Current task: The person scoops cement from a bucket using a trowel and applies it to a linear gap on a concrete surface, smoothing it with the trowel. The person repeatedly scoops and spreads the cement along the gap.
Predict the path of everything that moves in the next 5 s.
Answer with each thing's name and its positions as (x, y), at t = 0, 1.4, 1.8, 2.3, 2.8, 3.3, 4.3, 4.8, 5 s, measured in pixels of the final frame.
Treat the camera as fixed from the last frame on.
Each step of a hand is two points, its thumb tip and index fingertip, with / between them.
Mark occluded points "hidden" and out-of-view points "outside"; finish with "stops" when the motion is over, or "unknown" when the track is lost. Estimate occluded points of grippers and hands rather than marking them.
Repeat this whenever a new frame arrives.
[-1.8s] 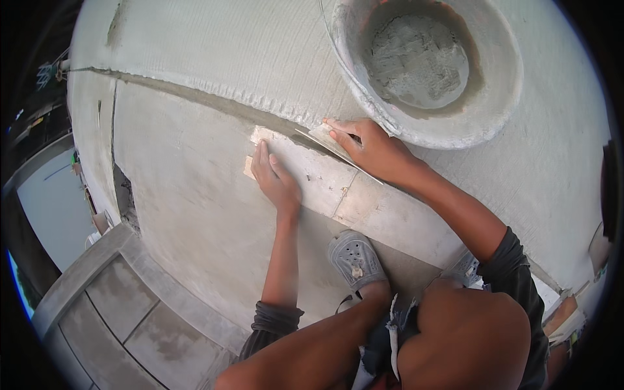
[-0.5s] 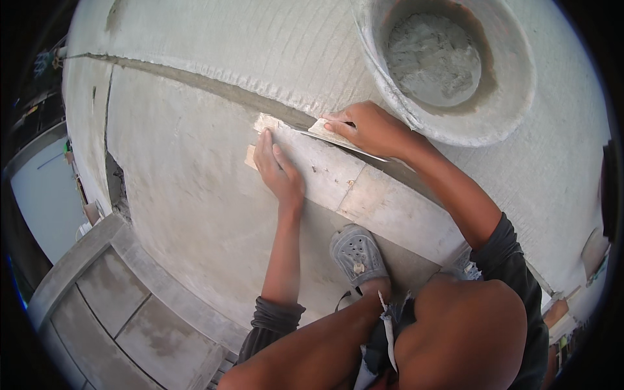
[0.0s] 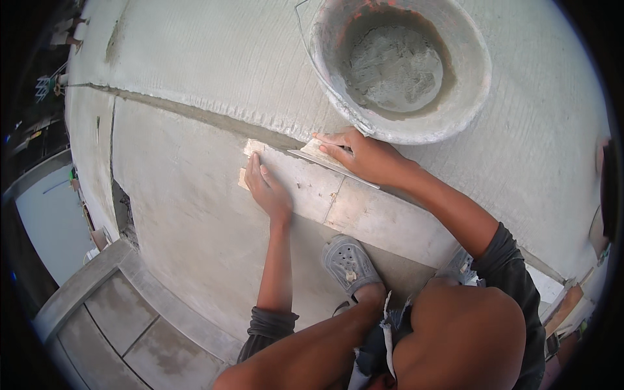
flat rectangular trowel: (327, 159) (341, 176) (371, 182) (357, 238) (413, 58) (418, 109) (446, 117) (443, 236) (425, 209)
cement bucket with wire handle: (400, 63) (400, 63) (400, 63) (400, 63) (414, 61) (440, 75) (456, 85) (399, 58) (398, 64)
left hand: (263, 168)/(255, 155) (260, 166)/(252, 153) (261, 167)/(252, 155) (259, 167)/(250, 156) (323, 24)/(347, 26) (364, 40)/(374, 38) (383, 57)/(388, 51) (282, 19)/(313, 30) (259, 56)/(294, 48)
right hand: (325, 152)/(322, 139) (341, 164)/(343, 160) (370, 168)/(368, 165) (355, 226)/(347, 203) (408, 39)/(419, 46) (410, 80)/(411, 93) (440, 93)/(419, 91) (438, 215)/(420, 200) (421, 192)/(406, 184)

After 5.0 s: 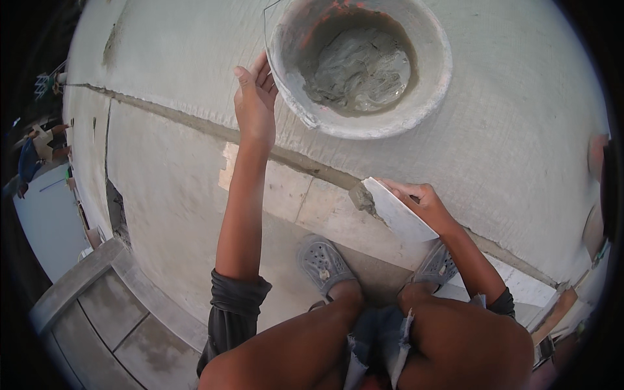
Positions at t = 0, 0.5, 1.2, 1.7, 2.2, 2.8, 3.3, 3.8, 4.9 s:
flat rectangular trowel: (396, 210) (360, 186) (355, 182) (357, 188) (333, 177) (380, 192) (353, 206) (377, 228) (376, 194)
left hand: (231, 67)/(269, 57) (233, 175)/(229, 162) stops
right hand: (390, 193)/(378, 185) (357, 175)/(352, 166) (354, 173)/(351, 164) (346, 178)/(348, 172) (330, 168)/(325, 154) (379, 183)/(370, 166) (360, 191)/(359, 170) (380, 214)/(378, 191) (380, 191)/(372, 177)

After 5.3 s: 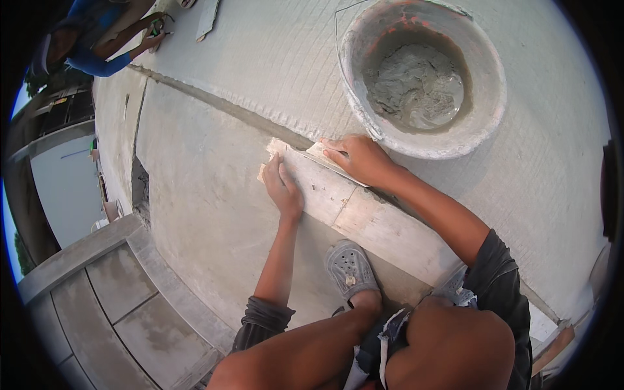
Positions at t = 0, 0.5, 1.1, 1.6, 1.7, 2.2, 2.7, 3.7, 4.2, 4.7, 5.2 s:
flat rectangular trowel: (327, 161) (367, 183) (401, 210) (390, 220) (397, 229) (371, 185) (431, 225) (436, 225) (309, 149) (327, 157) (321, 153)
right hand: (327, 156)/(324, 141) (366, 177)/(377, 175) (407, 207)/(399, 189) (396, 212)/(396, 211) (403, 223)/(403, 218) (373, 179)/(365, 164) (434, 221)/(425, 205) (436, 217)/(429, 208) (311, 143)/(311, 136) (323, 151)/(327, 144) (313, 144)/(325, 144)

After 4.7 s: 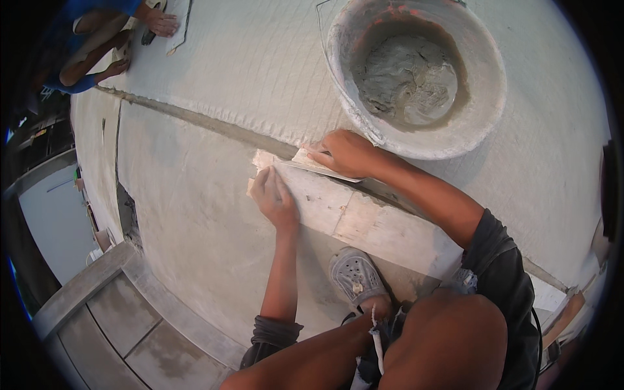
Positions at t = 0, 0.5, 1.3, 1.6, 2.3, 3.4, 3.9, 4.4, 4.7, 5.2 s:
flat rectangular trowel: (316, 164) (308, 160) (328, 168) (411, 208) (341, 169) (371, 184) (315, 156) (342, 161) (378, 179) (462, 227)
right hand: (311, 158)/(313, 150) (300, 152)/(312, 149) (321, 158)/(329, 157) (408, 202)/(409, 197) (340, 162)/(343, 158) (372, 175)/(364, 161) (311, 148)/(310, 139) (333, 155)/(338, 145) (371, 175)/(381, 171) (460, 222)/(454, 209)

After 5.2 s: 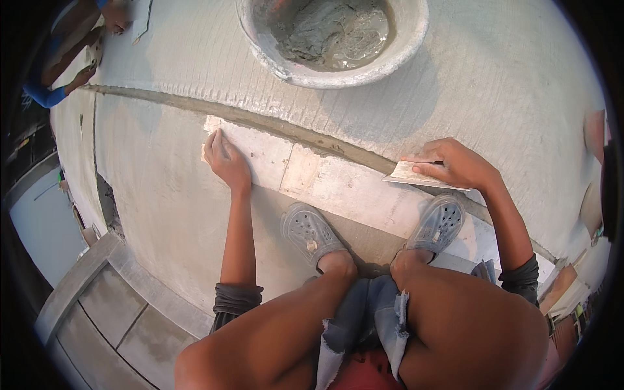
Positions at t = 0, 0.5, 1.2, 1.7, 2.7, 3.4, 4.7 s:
flat rectangular trowel: (421, 176) (434, 203) (438, 73) (496, 109) (414, 52) (466, 78) (522, 128)
cement bucket with wire handle: (333, 27) (333, 27) (362, 24) (392, 28) (419, 39) (400, 29) (337, 16)
left hand: (225, 141)/(220, 129) (218, 67)/(230, 58) (299, 19)/(295, 10) (353, 24)/outside (397, 19)/(367, 0) outside/(336, 2) (327, 129)/(338, 135)
right hand: (416, 171)/(411, 159) (428, 191)/(413, 181) (446, 95)/(450, 64) (498, 96)/(496, 74) (412, 29)/(413, 32) (464, 57)/(436, 48) (518, 78)/(496, 50)

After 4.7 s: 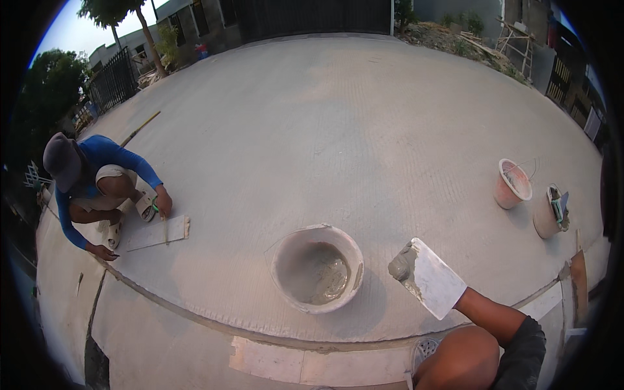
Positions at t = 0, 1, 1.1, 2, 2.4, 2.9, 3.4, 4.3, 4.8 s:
flat rectangular trowel: (430, 278) (439, 291) (432, 300) (438, 302) (388, 341) (341, 347) (317, 352) (318, 353) (332, 350)
left hand: (326, 338)/(333, 340) (394, 347)/(400, 349) (394, 351)/(400, 353) outside outside outside outside (251, 356)/(252, 351) (249, 356)/(250, 350)
right hand: (415, 259)/(402, 251) (433, 279)/(428, 290) (429, 292)/(426, 301) (415, 302)/(408, 305) (382, 339)/(376, 343) (334, 339)/(335, 339) (314, 345)/(319, 343) (321, 349)/(312, 340) (329, 345)/(332, 341)

